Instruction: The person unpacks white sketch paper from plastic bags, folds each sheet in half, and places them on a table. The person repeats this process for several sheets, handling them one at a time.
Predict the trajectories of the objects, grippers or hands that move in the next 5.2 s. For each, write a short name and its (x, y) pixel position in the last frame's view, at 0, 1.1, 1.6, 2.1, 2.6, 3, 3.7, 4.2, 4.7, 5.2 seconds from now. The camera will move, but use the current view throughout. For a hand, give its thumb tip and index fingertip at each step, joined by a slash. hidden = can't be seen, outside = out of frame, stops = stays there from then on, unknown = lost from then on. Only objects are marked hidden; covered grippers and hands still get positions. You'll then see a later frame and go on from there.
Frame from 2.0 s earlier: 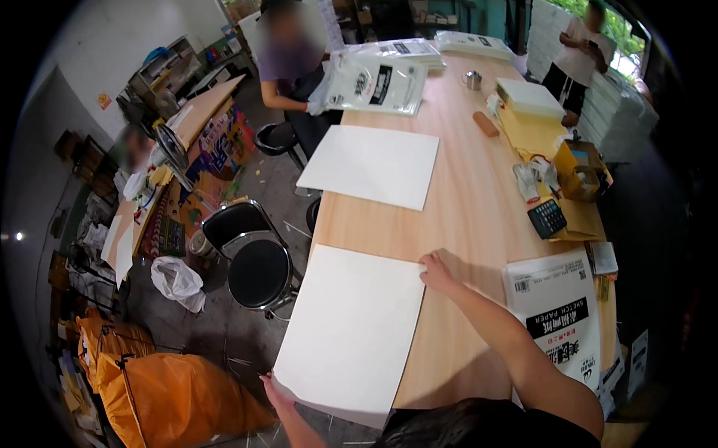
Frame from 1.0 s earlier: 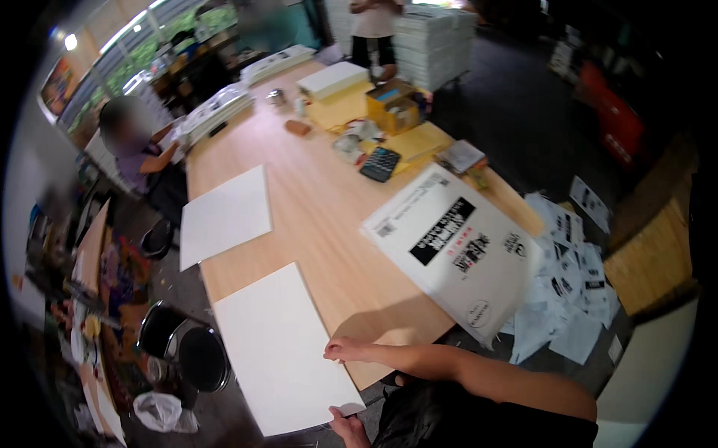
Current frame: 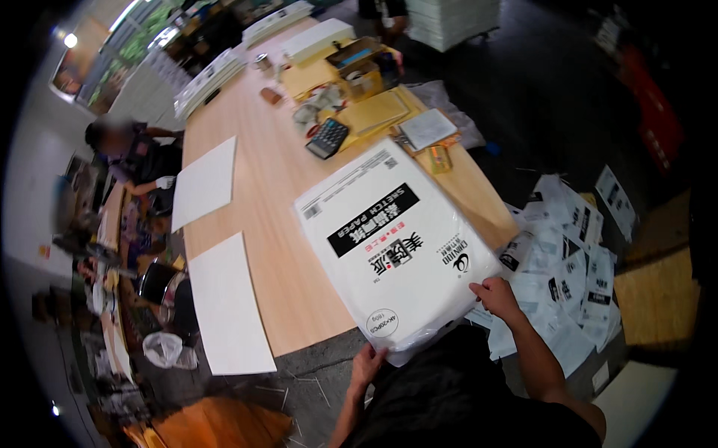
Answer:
printed plastic sketch paper bag: (393, 244) (366, 255) (354, 259) (357, 266) (357, 268) (362, 267) (378, 265) (379, 264) (386, 259) (395, 262)
stack of white sketch paper: hidden hidden hidden hidden hidden hidden (350, 323) (371, 327) (385, 266) (396, 267)
left hand: (384, 348)/(379, 348) (325, 350)/(319, 346) (377, 335)/(372, 319) (343, 335)/(343, 339) (316, 330)/(313, 328) (321, 323)/(316, 322) (333, 336)/(325, 328) (358, 338)/(338, 327) (332, 338)/(338, 332) (393, 343)/(401, 338)
right hand: (471, 285)/(478, 298) (388, 309)/(391, 309) (358, 309)/(366, 311) (360, 321)/(366, 326) (363, 348)/(349, 316) (330, 324)/(310, 318) (330, 290)/(319, 272) (385, 315)/(380, 298) (393, 315)/(390, 305) (394, 337)/(389, 318)

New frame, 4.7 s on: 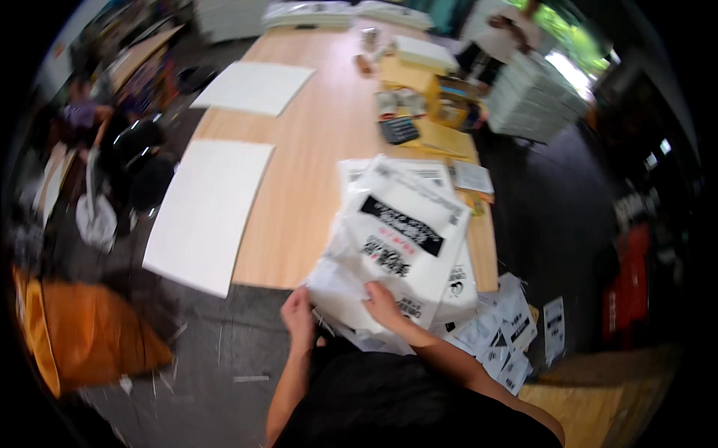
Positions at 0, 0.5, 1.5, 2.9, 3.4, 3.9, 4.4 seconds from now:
printed plastic sketch paper bag: (390, 246) (403, 253) (432, 274) (388, 272) (367, 274) (357, 311) (390, 298)
stack of white sketch paper: (387, 252) (391, 259) (381, 268) (366, 279) (337, 277) (331, 307) (353, 295)
left hand: (303, 289)/(310, 287) (349, 326)/(355, 325) (345, 327)/(349, 323) (377, 349)/(378, 348) (297, 337)/(306, 331) (268, 351)/(269, 341) (275, 308)/(279, 306)
right hand: (365, 299)/(366, 290) (361, 318)/(366, 298) (433, 333)/(432, 329) (417, 313)/(422, 303) (402, 314)/(405, 315) (431, 272)/(438, 272) (445, 302)/(444, 306)

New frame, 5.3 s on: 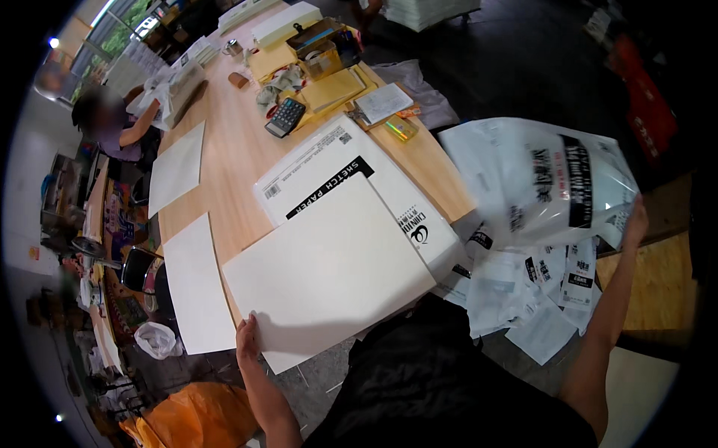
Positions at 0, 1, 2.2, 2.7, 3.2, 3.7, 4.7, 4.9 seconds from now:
printed plastic sketch paper bag: (544, 181) (517, 245) hidden hidden hidden hidden hidden hidden
stack of white sketch paper: (328, 272) (340, 266) (307, 251) (300, 240) (307, 245) (298, 256) (299, 258) (310, 247)
left hand: (252, 312)/(258, 315) (267, 306)/(264, 302) (242, 274)/(236, 262) (252, 273)/(249, 263) (253, 279)/(253, 267) (196, 283)/(196, 266) (188, 296)/(203, 258) (259, 281)/(253, 264)
right hand: (637, 197)/(633, 195) (435, 283)/(445, 265) (441, 200)/(436, 186) (438, 207)/(432, 186) (450, 212)/(445, 185) (452, 206)/(447, 181) (451, 210)/(447, 184) (445, 210)/(442, 185)

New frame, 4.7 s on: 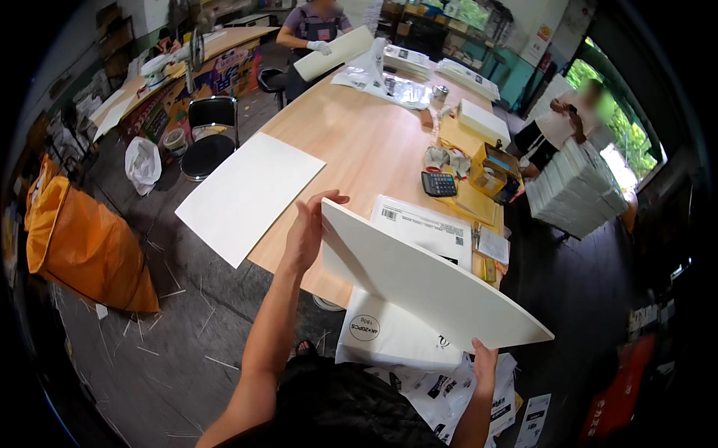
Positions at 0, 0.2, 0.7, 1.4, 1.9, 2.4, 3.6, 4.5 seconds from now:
stack of white sketch paper: (424, 282) (424, 282) (406, 296) (330, 231) (255, 166) (256, 186) stops
printed plastic sketch paper bag: (402, 327) (402, 327) (402, 327) (402, 327) (402, 327) (414, 289) (418, 281) (404, 272)
left hand: (308, 203)/(338, 196) (338, 255)/(338, 238) (322, 293)/(322, 288) (262, 265)/(267, 258) (213, 222)/(213, 218) (213, 224)/(220, 227) (344, 340)/(346, 314) (352, 341)/(363, 331)
right hand: (474, 341)/(484, 325) (472, 338)/(482, 323) (471, 328)/(466, 323) (424, 234)/(423, 226) (383, 189)/(385, 189) (419, 366)/(419, 372) (399, 358)/(379, 382) (388, 322)/(389, 323)

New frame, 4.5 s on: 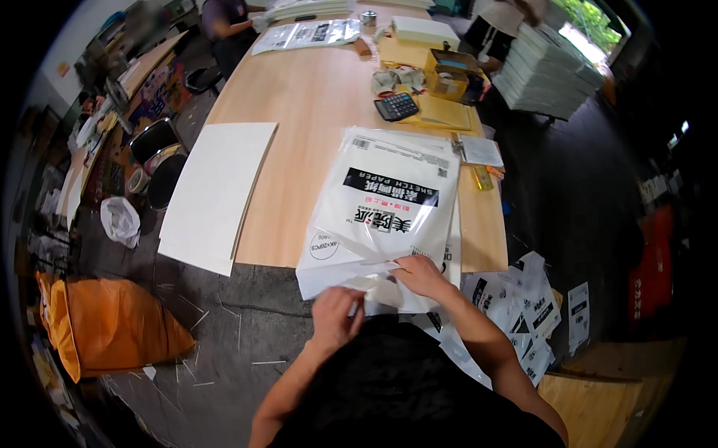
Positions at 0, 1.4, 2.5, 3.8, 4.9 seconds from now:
printed plastic sketch paper bag: (384, 215) (355, 228) (521, 305) hidden hidden
stack of white sketch paper: (379, 230) (351, 234) (355, 267) (355, 268) (369, 273)
left hand: (359, 304)/(366, 290) (305, 285)/(308, 279) (275, 281)/(279, 276) (275, 295)/(278, 289) (254, 247)/(257, 242)
right hand: (391, 271)/(393, 270) (308, 300)/(316, 296) (587, 353)/(584, 351) (448, 289)/(436, 300) (450, 259)/(445, 253)

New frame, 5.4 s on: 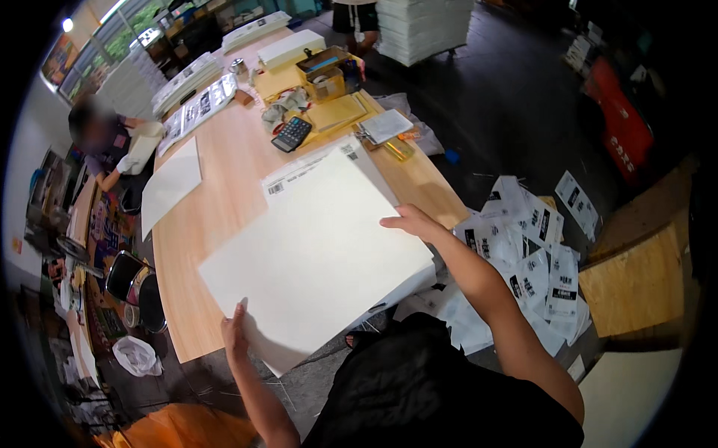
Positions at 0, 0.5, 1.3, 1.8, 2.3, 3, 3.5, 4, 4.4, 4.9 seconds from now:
stack of white sketch paper: (316, 260) (324, 275) (297, 289) (266, 281) (268, 294) (273, 290) (273, 292) (317, 283) (307, 282) (368, 279)
white sketch paper sheet: hidden hidden hidden hidden hidden hidden hidden (224, 265) (58, 259) (224, 297)
left hand: (239, 305)/(243, 304) (257, 310)/(262, 314) (264, 308)/(261, 314) (284, 279)/(295, 275) (284, 294)/(300, 295) (296, 291)/(308, 299) (297, 291)/(312, 301) (169, 285)/(179, 283) (81, 245)/(80, 245) (264, 234)/(264, 238)
right hand: (382, 223)/(383, 223) (403, 230)/(396, 229) (302, 238)/(307, 227) (295, 248)/(301, 239) (298, 298)/(285, 247) (299, 299)/(296, 246) (304, 300)/(299, 248) (385, 287)/(387, 255) (405, 282)/(399, 279) (468, 289)/(469, 281)

